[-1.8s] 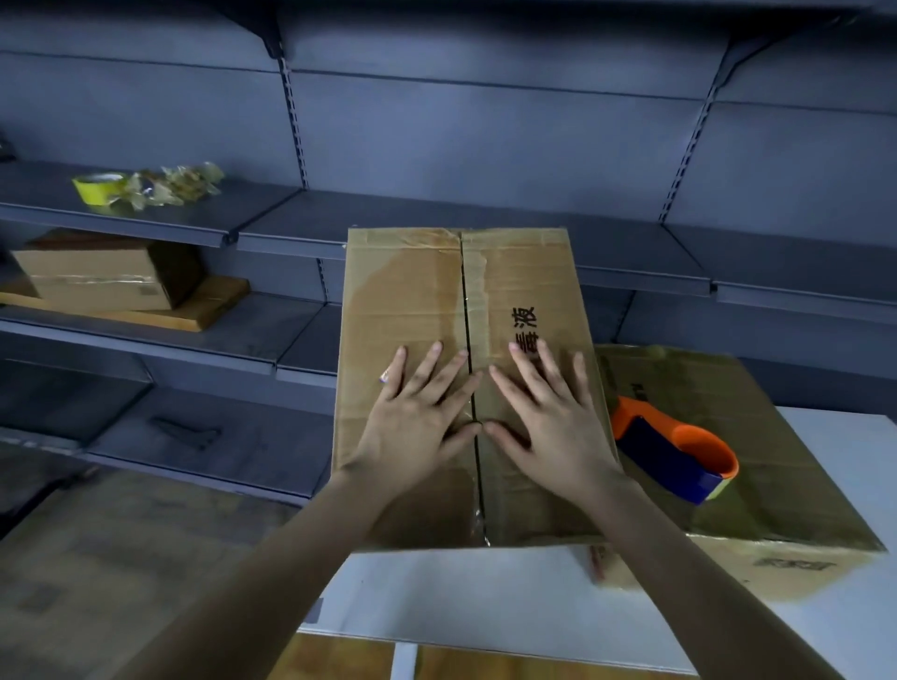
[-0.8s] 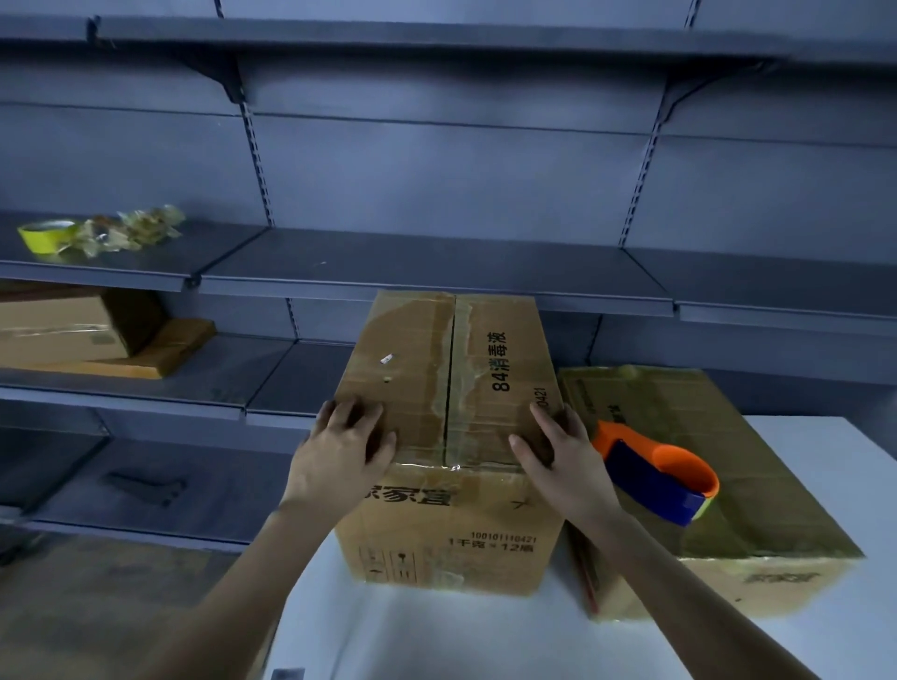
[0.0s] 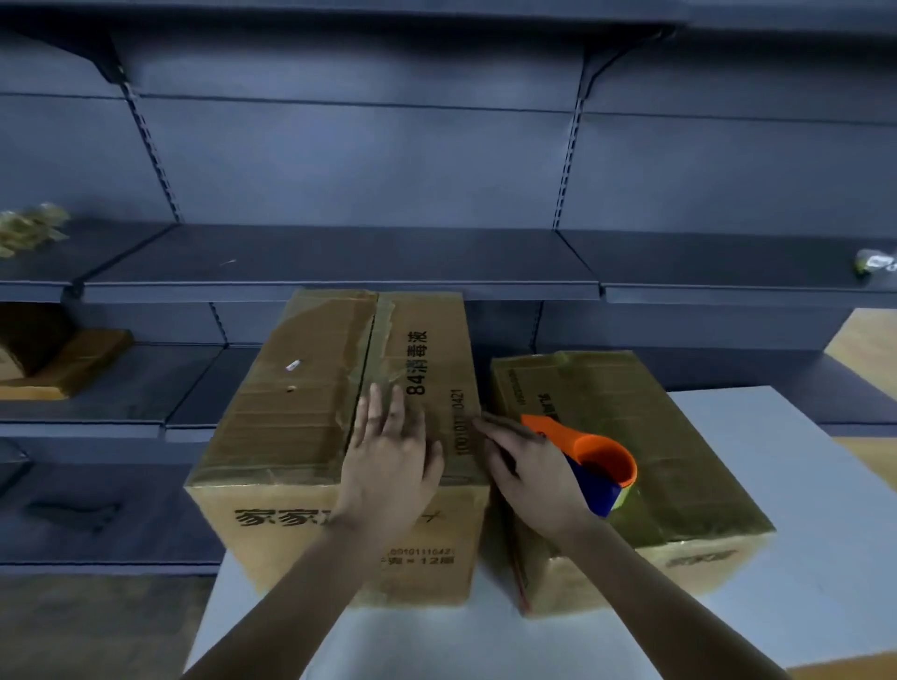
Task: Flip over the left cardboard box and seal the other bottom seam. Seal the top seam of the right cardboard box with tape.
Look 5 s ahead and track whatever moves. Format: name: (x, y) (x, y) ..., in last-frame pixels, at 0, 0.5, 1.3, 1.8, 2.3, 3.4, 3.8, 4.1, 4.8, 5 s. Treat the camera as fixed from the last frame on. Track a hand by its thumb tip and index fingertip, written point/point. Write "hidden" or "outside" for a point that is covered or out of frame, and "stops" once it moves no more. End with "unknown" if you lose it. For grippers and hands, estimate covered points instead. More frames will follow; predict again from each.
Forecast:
small flat cardboard box: (624, 470) (624, 470) (619, 462) (655, 469) (690, 476) (678, 482) (678, 482) (678, 481) (684, 481) (686, 483)
orange and blue tape dispenser: (591, 461) (583, 446) (615, 435) (672, 431) (677, 424) (677, 424) (677, 424) (677, 424) (671, 421) (668, 420)
left hand: (439, 433)/(419, 392) (559, 468)/(559, 441) (558, 491)/(573, 442) unknown
right hand: (485, 443)/(471, 411) (593, 468)/(589, 457) (622, 460)/(626, 442) (707, 446)/(709, 441) (733, 475)/(785, 412) (760, 429)/(770, 411) (753, 433)/(777, 409) (739, 438)/(759, 411) (688, 436)/(688, 407) (676, 431)/(679, 400)

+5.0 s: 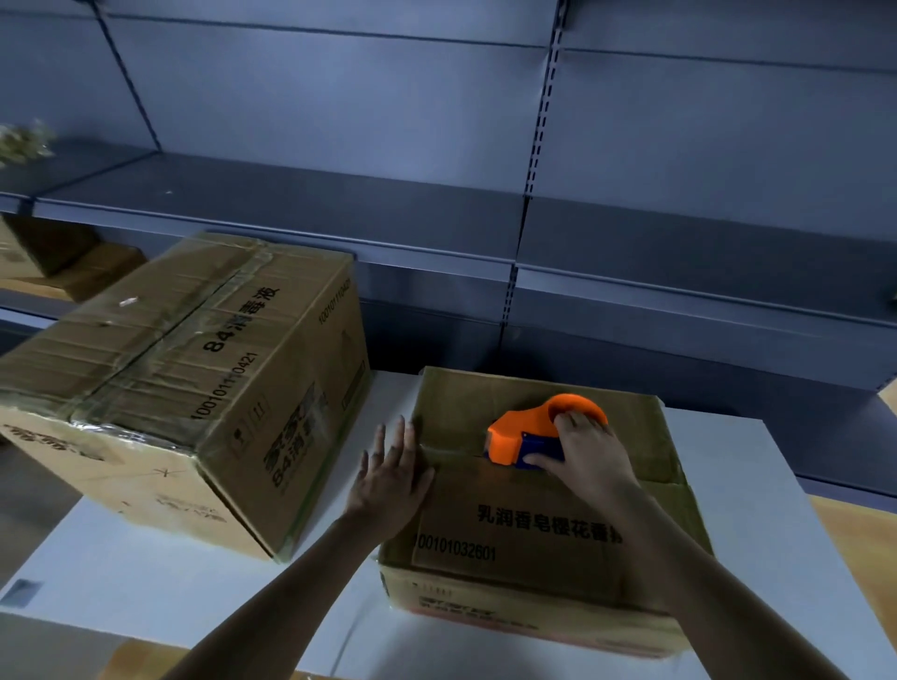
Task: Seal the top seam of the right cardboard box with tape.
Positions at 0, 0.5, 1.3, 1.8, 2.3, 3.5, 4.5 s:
small flat cardboard box: (540, 505) (543, 506) (543, 506) (543, 506) (543, 506) (543, 506) (509, 500)
orange and blue tape dispenser: (542, 432) (502, 431) (487, 421) (533, 448) (569, 443) (561, 449) (523, 446)
left hand: (430, 467)/(406, 419) (443, 385)/(459, 390) (400, 377)/(421, 381) (385, 419)/(394, 426) (372, 416)/(366, 439) (384, 472)/(399, 469) (473, 466)/(444, 406)
right hand: (523, 446)/(553, 412) (493, 441)/(512, 426) (475, 400)/(477, 406) (516, 428)/(530, 429) (555, 423)/(568, 431) (533, 442)/(560, 454) (518, 429)/(523, 446)

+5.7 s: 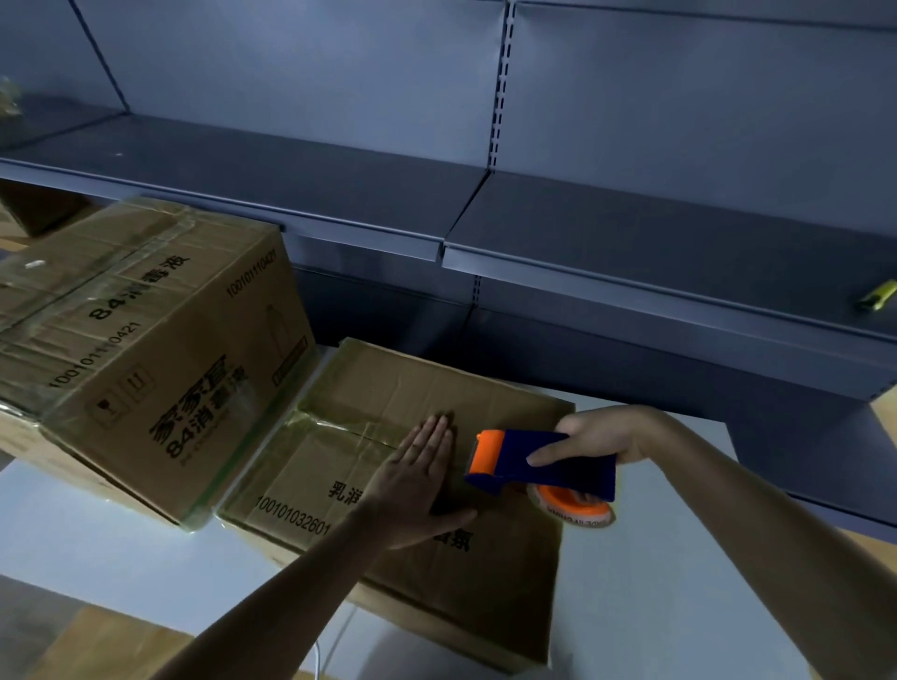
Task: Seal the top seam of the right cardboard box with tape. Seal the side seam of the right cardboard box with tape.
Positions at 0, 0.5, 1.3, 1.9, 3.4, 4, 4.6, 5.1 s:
orange and blue tape dispenser: (542, 471) (619, 503) (654, 539) (661, 542) (634, 569) (624, 540) (593, 556) (599, 579)
left hand: (474, 507)/(451, 421) (474, 513)/(462, 427) (498, 468)/(451, 421) (572, 501)/(556, 443) (580, 488)/(550, 434) (584, 483)/(550, 432) (506, 489)/(482, 432) (445, 464)/(438, 409)
right hand: (523, 459)/(538, 461) (616, 494)/(623, 508) (645, 529)/(660, 536) (647, 530)/(667, 542) (625, 547)/(644, 577) (620, 530)/(623, 557) (558, 547)/(579, 516) (498, 493)/(523, 445)

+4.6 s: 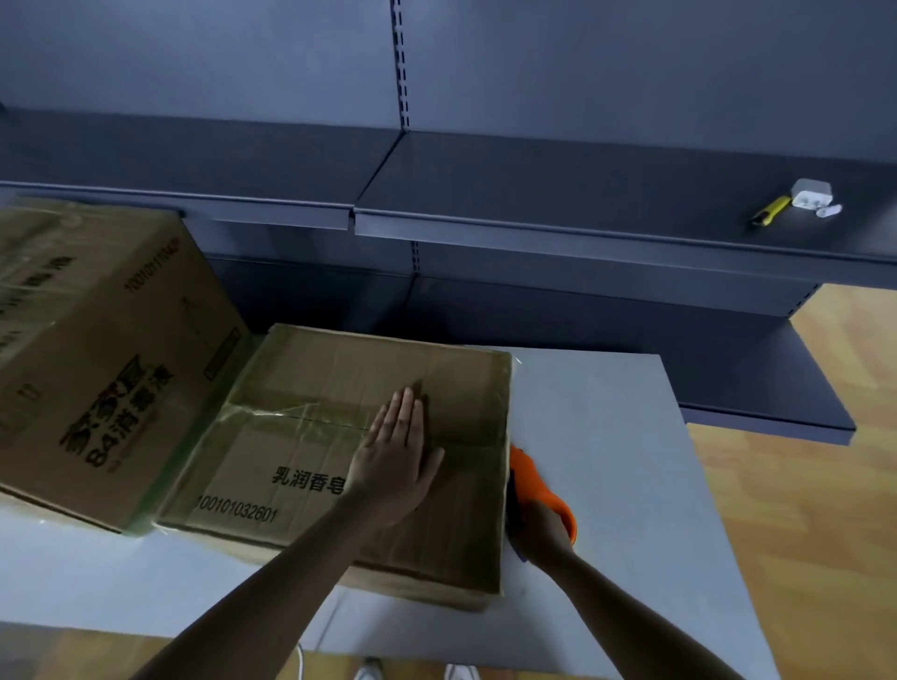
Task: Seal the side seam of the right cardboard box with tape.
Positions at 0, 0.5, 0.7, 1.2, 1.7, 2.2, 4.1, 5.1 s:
orange and blue tape dispenser: (540, 495) (544, 514) (544, 514) (544, 514) (544, 514) (544, 514) (557, 481) (268, 484)
left hand: (438, 443)/(412, 393) (372, 428)/(367, 378) (343, 430)/(334, 384) (320, 461)/(302, 414) (294, 421)/(309, 373) (316, 477)/(306, 420) (519, 463)/(534, 444) (229, 432)/(230, 450)
right hand: (502, 491)/(522, 460) (425, 447)/(447, 399) (353, 482)/(402, 430) (387, 436)/(377, 401) (300, 472)/(352, 423) (397, 424)/(392, 382) (536, 481)/(548, 457) (235, 493)/(280, 483)

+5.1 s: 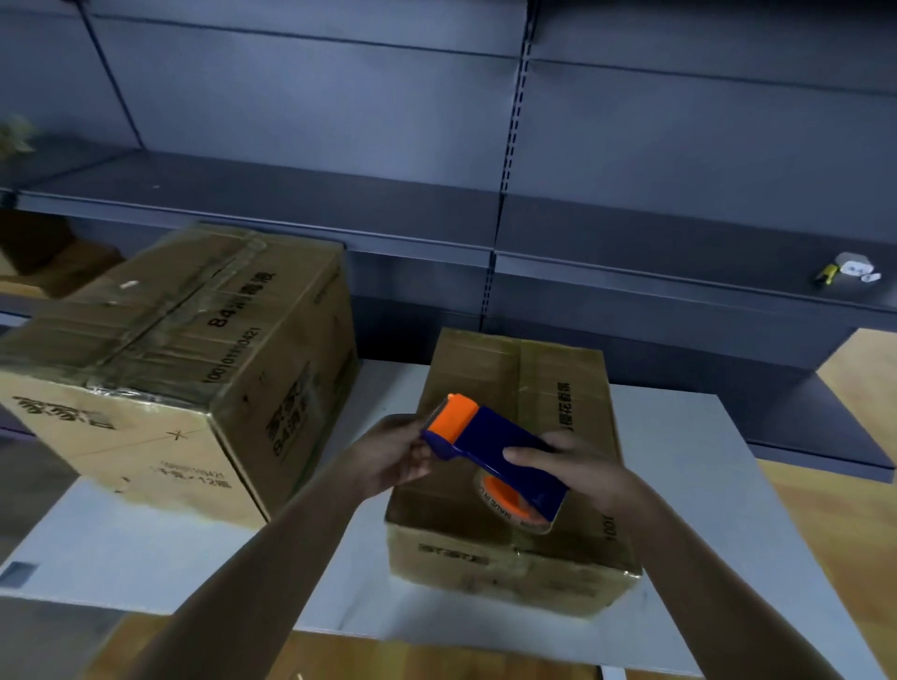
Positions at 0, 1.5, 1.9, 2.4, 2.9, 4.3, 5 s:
small flat cardboard box: (514, 463) (514, 463) (514, 463) (514, 463) (520, 465) (495, 450) (482, 442)
orange and blue tape dispenser: (495, 460) (554, 536) (537, 536) (535, 539) (546, 536) (645, 535) (622, 531)
left hand: (436, 421)/(441, 435) (355, 503)/(354, 528) (344, 501)/(345, 527) (378, 523)/(366, 530) (453, 575)/(452, 514) (435, 505)/(415, 489) (486, 556)/(491, 501)
right hand: (502, 455)/(500, 461) (547, 519)/(550, 513) (528, 522)/(532, 514) (519, 520)/(530, 516) (534, 518)/(543, 512) (636, 520)/(639, 534) (609, 514)/(615, 523)

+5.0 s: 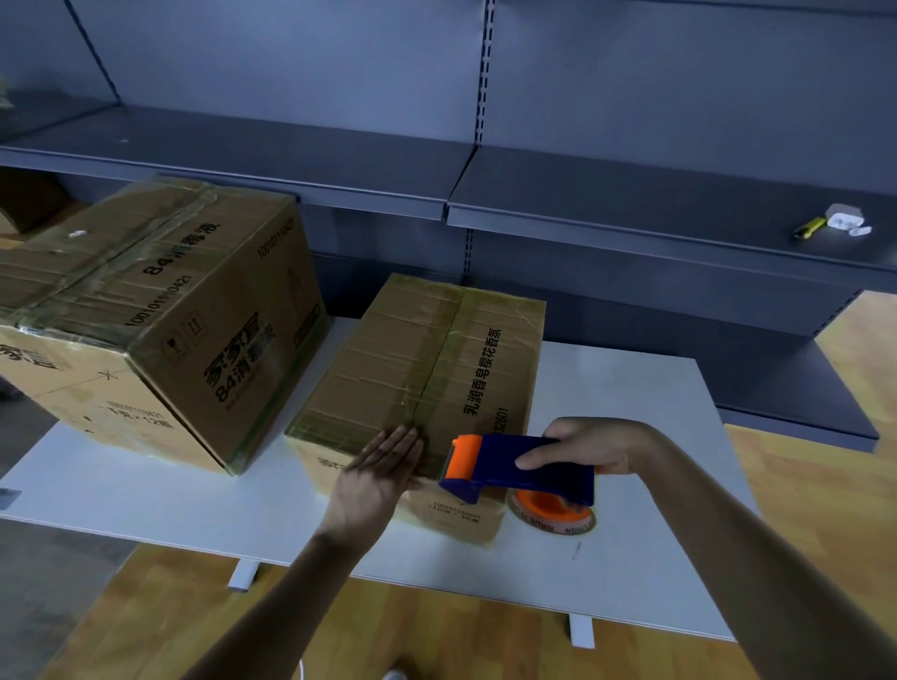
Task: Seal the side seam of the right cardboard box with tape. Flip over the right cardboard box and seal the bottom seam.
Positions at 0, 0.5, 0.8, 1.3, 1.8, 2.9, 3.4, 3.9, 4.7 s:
small flat cardboard box: (425, 395) (418, 392) (422, 395) (422, 394) (422, 393) (423, 384) (415, 387) (400, 386) (396, 392)
orange and blue tape dispenser: (521, 477) (550, 491) (557, 499) (593, 523) (573, 527) (551, 495) (542, 512) stops
left hand: (409, 499)/(416, 449) (406, 459)/(400, 447) (409, 460)/(400, 447) (447, 519)/(446, 440) (457, 530)/(495, 477) (466, 519)/(492, 469) (384, 434)/(382, 405) (380, 443)/(368, 413) (305, 466)/(290, 428)
right hand: (510, 461)/(523, 471) (549, 477)/(557, 495) (561, 487)/(567, 502) (581, 505)/(594, 518) (563, 505)/(567, 513) (531, 494)/(521, 468) (479, 473)/(486, 458) (515, 446)/(503, 429) (508, 467)/(518, 487)

